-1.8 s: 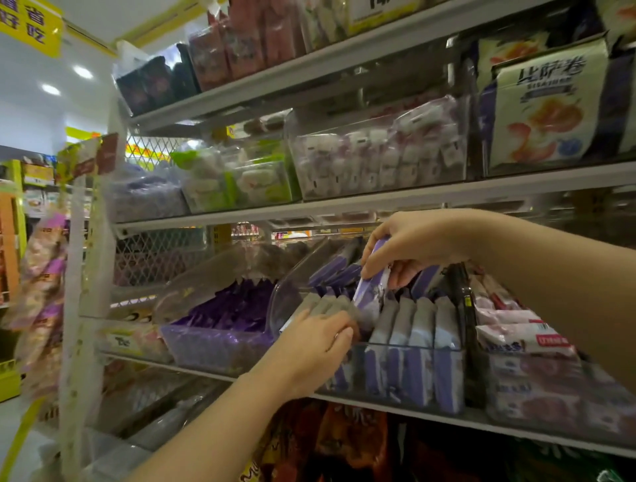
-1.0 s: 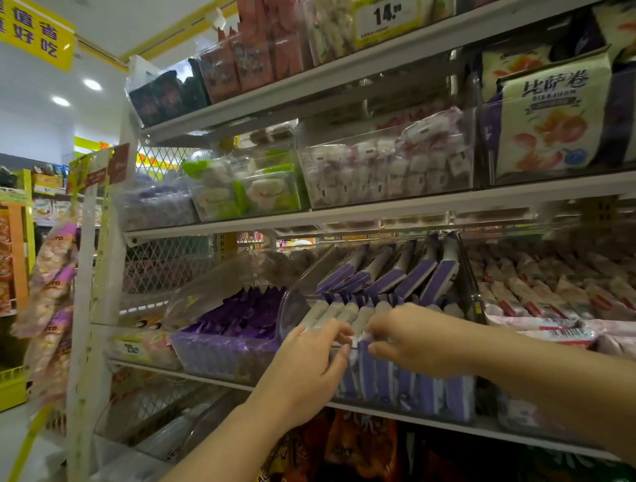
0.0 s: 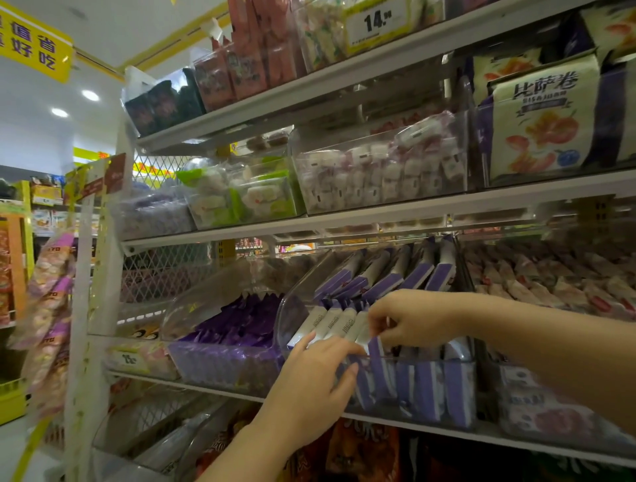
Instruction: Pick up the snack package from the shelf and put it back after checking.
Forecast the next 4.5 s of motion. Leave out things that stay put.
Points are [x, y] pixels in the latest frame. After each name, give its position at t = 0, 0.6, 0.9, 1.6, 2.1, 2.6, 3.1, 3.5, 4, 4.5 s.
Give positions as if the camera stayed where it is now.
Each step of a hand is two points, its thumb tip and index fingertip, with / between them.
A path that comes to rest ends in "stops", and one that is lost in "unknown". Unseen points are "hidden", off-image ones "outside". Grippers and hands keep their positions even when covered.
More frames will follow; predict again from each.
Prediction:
purple and white seaweed roll packet: [380, 358] [331, 277] [196, 380] outside outside outside outside outside outside outside
left hand: [359, 358]/[372, 349] [322, 348]/[339, 343] [172, 353]/[236, 352] outside outside outside outside outside outside outside
right hand: [374, 340]/[373, 343] [368, 239]/[355, 246] [256, 358]/[245, 366] outside outside outside outside outside outside outside

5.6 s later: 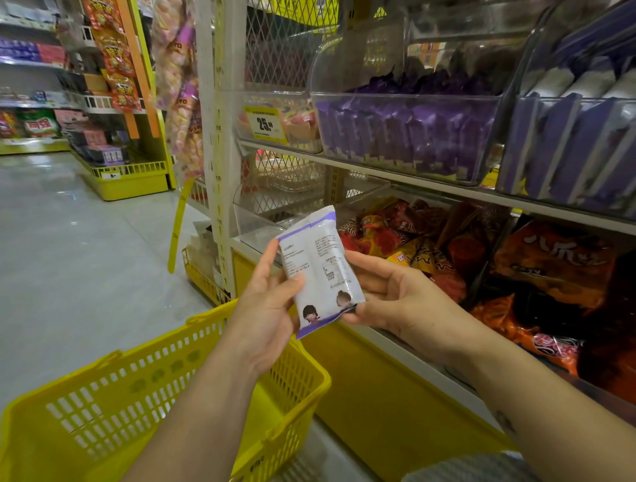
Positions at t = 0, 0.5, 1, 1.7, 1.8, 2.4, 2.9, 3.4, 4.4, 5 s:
purple and white seaweed roll packet: [319, 271] [314, 256] [327, 264] [345, 267] [342, 271] [332, 276] [332, 285] [329, 288] outside outside
left hand: [304, 278]/[279, 236] [306, 266]/[269, 213] [333, 287]/[294, 215] [344, 296]/[337, 248] [351, 300]/[335, 252] [340, 320]/[328, 248] [306, 292]/[324, 264] [299, 258]/[322, 271] outside outside
right hand: [347, 317]/[338, 254] [351, 302]/[348, 271] [332, 323]/[341, 260] [354, 279]/[339, 261] [347, 280]/[328, 261] [337, 293]/[315, 273] [334, 299]/[313, 269] [331, 298]/[308, 277] outside outside

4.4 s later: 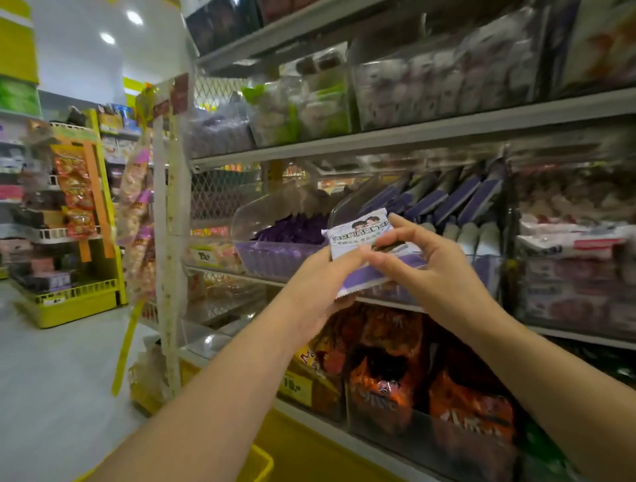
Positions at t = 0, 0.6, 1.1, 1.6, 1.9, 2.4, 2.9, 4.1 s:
purple and white seaweed roll packet: [368, 252] [464, 200] [426, 234] [426, 255] [426, 263] stops
purple and white seaweed roll packet: hidden [449, 252] [449, 252] [449, 252] [449, 252] [443, 237] [442, 169] [270, 360]
left hand: [372, 249]/[387, 248] [420, 255]/[434, 259] [405, 260]/[419, 251] [417, 256]/[430, 236] [420, 259]/[437, 248] [416, 266]/[429, 253] [382, 216]/[402, 223] [276, 322]/[286, 316]
right hand: [367, 255]/[370, 248] [447, 178]/[453, 184] [404, 229]/[410, 215] [432, 247]/[435, 258] [432, 252]/[422, 261] [432, 234]/[424, 239] [467, 127]/[463, 138] [305, 315]/[291, 318]

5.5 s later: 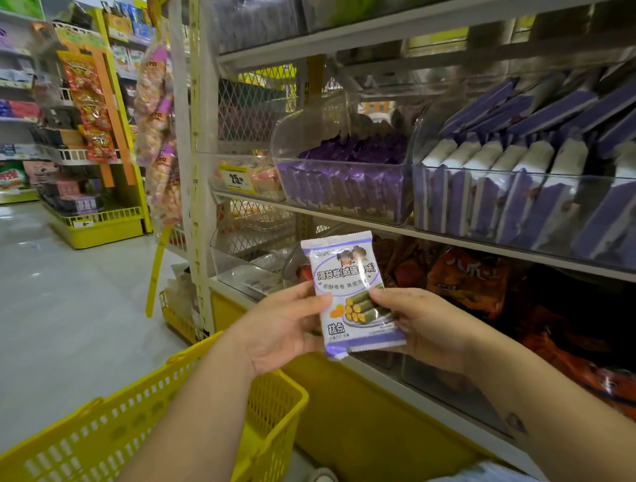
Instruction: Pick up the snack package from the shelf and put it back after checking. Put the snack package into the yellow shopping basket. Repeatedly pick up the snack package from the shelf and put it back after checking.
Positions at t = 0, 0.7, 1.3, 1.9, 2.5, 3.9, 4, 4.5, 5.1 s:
purple and white seaweed roll packet: [352, 293] [353, 269] [263, 317] [196, 438] [195, 465] hidden hidden hidden hidden
purple and white seaweed roll packet: [611, 207] [611, 207] [611, 207] [611, 207] [611, 207] [611, 207] [611, 207] [596, 207] outside
left hand: [336, 299]/[346, 288] [334, 306]/[338, 268] [239, 310]/[243, 312] [172, 437]/[180, 426] outside/[199, 479] [572, 185]/[594, 159] [565, 197]/[591, 165] [546, 202]/[584, 171] [546, 199]/[587, 108]
right hand: [368, 295]/[344, 306] [364, 260]/[343, 273] [280, 300]/[268, 315] [248, 429]/[251, 425] [251, 424]/[253, 426] outside/[618, 174] outside/[596, 185] [616, 173]/[572, 182] outside

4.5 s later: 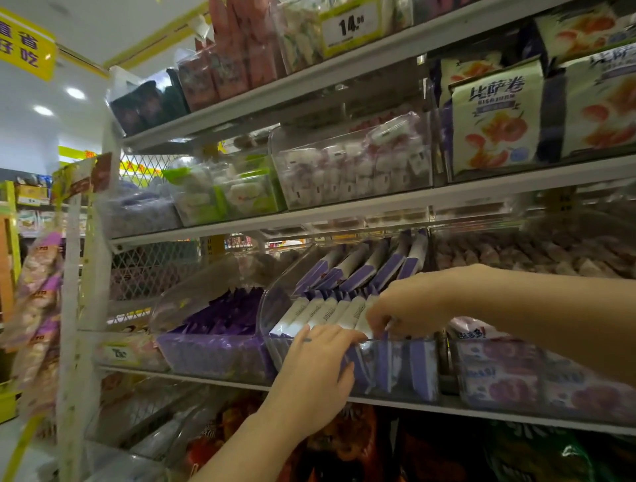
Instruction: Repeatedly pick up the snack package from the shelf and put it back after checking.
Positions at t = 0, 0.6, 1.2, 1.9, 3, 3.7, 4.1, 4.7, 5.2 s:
purple and white seaweed roll packet: [389, 354] [382, 274] [262, 332] outside outside outside outside outside outside
left hand: [354, 357]/[371, 330] [352, 356]/[353, 291] [252, 325]/[270, 325] [182, 459]/[202, 446] outside outside/[167, 452] outside/[202, 455] outside/[148, 444] outside/[163, 455]
right hand: [390, 328]/[373, 334] [393, 230]/[385, 235] [296, 351]/[270, 345] [210, 431]/[201, 437] [225, 472]/outside outside/[181, 465] [207, 474]/[206, 436] outside/[175, 437] outside/[188, 451]

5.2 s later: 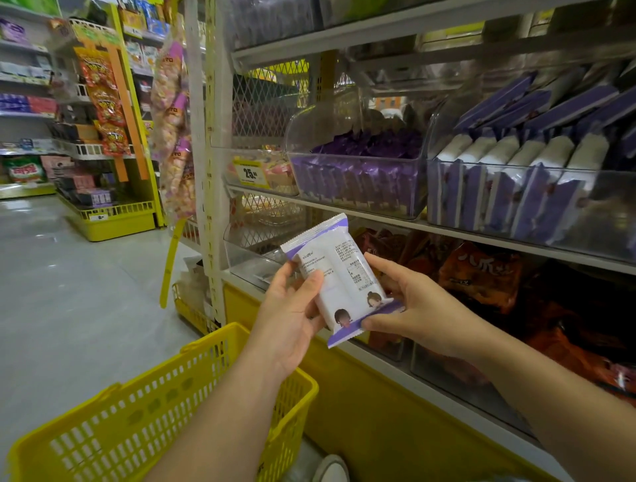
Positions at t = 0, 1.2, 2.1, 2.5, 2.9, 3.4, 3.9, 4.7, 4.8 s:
purple and white seaweed roll packet: [339, 279] [335, 282] [348, 276] [428, 222] outside outside outside outside outside
left hand: [323, 275]/[314, 253] [359, 316]/[326, 255] [349, 255]/[346, 254] [396, 212]/[400, 186] [541, 94]/[574, 149] [629, 167]/[592, 199] [590, 172]/[588, 188] [600, 161]/[614, 164] outside
right hand: [355, 324]/[353, 249] [348, 285]/[335, 262] [355, 282]/[339, 262] [460, 278]/[429, 195] outside outside [605, 126]/[615, 114] outside/[625, 167] outside/[632, 159]

